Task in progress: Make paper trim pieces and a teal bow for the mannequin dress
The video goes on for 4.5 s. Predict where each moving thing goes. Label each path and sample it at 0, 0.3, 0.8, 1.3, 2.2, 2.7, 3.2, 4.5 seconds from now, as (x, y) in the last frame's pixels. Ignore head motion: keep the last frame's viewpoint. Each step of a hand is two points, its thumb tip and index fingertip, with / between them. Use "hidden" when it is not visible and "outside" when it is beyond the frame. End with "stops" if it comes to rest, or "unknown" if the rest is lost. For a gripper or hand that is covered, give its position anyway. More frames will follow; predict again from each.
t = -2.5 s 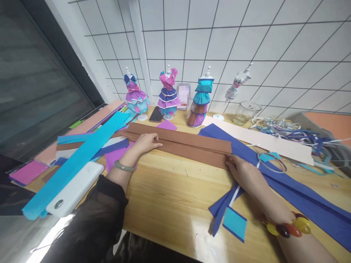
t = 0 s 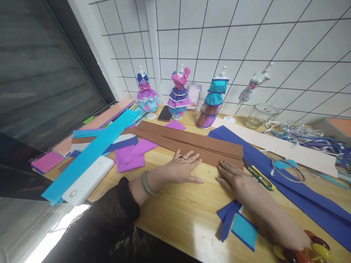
brown crepe paper strip: (186, 142) (187, 143) (182, 143) (184, 142) (184, 141) (196, 144) (212, 153) (216, 154)
purple crepe paper strip: (134, 153) (134, 153) (134, 153) (134, 153) (134, 153) (134, 153) (134, 153) (143, 144)
left hand: (203, 183)/(203, 161) (204, 186)/(203, 162) (201, 181)/(200, 160) (199, 182)/(199, 159) (199, 182)/(199, 159) (205, 181)/(206, 158) (189, 150)/(188, 144) (147, 145)/(148, 143)
right hand: (219, 178)/(216, 167) (219, 179)/(217, 168) (220, 181)/(217, 169) (241, 165)/(239, 162) (238, 154)/(241, 147) (255, 151)/(261, 139) (289, 165)/(290, 151) (219, 173)/(213, 167)

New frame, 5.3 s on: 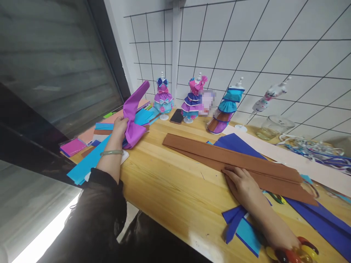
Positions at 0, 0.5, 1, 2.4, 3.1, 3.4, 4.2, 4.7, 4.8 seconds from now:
purple crepe paper strip: (133, 117) (131, 131) stops
left hand: (129, 119)/(127, 116) (178, 144)/(178, 132) (180, 135)/(179, 136) (187, 140)/(189, 136) (198, 165)/(195, 158) (198, 165)/(194, 159) (189, 161)/(186, 158) (185, 162)/(182, 158) (185, 162)/(182, 158)
right hand: (226, 177)/(221, 171) (226, 177)/(222, 172) (230, 176)/(225, 173) (226, 179)/(224, 179) (227, 181)/(221, 178) (223, 182)/(218, 174) (222, 184)/(222, 174) (223, 184)/(222, 174) (220, 184)/(219, 173)

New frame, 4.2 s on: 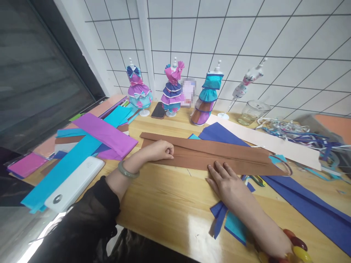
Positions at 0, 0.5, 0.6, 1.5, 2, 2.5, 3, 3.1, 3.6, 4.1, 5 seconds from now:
left hand: (175, 159)/(171, 156) (170, 161)/(168, 156) (170, 161)/(167, 157) (161, 160)/(157, 155) (150, 159)/(147, 155) (150, 157)/(145, 155) (149, 158)/(145, 154) (148, 158)/(145, 154) (141, 157)/(141, 150) (183, 167)/(185, 167) (178, 167)/(181, 154)
right hand: (209, 178)/(209, 167) (210, 178)/(208, 167) (207, 178)/(206, 166) (197, 186)/(196, 168) (196, 186)/(196, 169) (197, 186)/(196, 169) (196, 186)/(196, 169) (196, 186)/(196, 169) (196, 185)/(194, 170) (196, 186)/(194, 171) (193, 192)/(192, 171)

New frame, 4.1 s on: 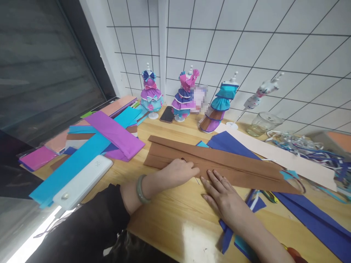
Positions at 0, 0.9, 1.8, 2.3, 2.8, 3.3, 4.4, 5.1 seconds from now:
left hand: (192, 174)/(193, 174) (186, 174)/(189, 160) (207, 193)/(209, 169) (199, 203)/(202, 172) (189, 188)/(193, 165) (180, 165)/(179, 150) (195, 195)/(198, 169) (193, 191)/(195, 167)
right hand: (204, 194)/(201, 179) (200, 200)/(199, 178) (200, 201)/(199, 181) (201, 201)/(198, 178) (201, 201)/(199, 178) (201, 201)/(198, 178) (201, 199)/(202, 176) (210, 196)/(219, 170)

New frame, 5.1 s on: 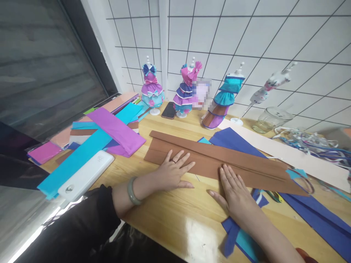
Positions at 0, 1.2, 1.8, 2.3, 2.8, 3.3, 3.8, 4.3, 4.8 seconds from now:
brown crepe paper strip: (216, 161) (217, 162) (215, 160) (215, 158) (210, 153) (191, 146) (169, 139) (166, 145) (166, 146)
left hand: (193, 188)/(196, 163) (190, 181)/(190, 159) (190, 173)/(189, 157) (182, 165)/(192, 161) (172, 147)/(178, 147) (160, 134)/(169, 132) (137, 125)/(144, 121) (179, 153)/(186, 151) (186, 171)/(193, 167)
right hand: (210, 193)/(220, 167) (223, 189)/(238, 174) (247, 186)/(237, 174) (240, 178)/(235, 173) (233, 176)/(231, 171) (227, 178)/(221, 169) (227, 177)/(221, 170) (219, 182)/(216, 173) (236, 174)/(227, 167)

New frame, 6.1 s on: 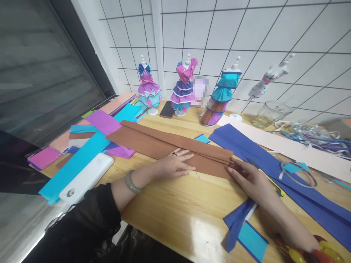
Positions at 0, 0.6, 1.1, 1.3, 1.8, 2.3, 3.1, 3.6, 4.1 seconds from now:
right hand: (229, 170)/(228, 162) (231, 170)/(234, 156) (232, 175)/(232, 159) (232, 176)/(232, 159) (209, 190)/(205, 171) (202, 202)/(199, 174) (204, 205)/(205, 178) (209, 202)/(207, 177) (261, 173)/(257, 168)

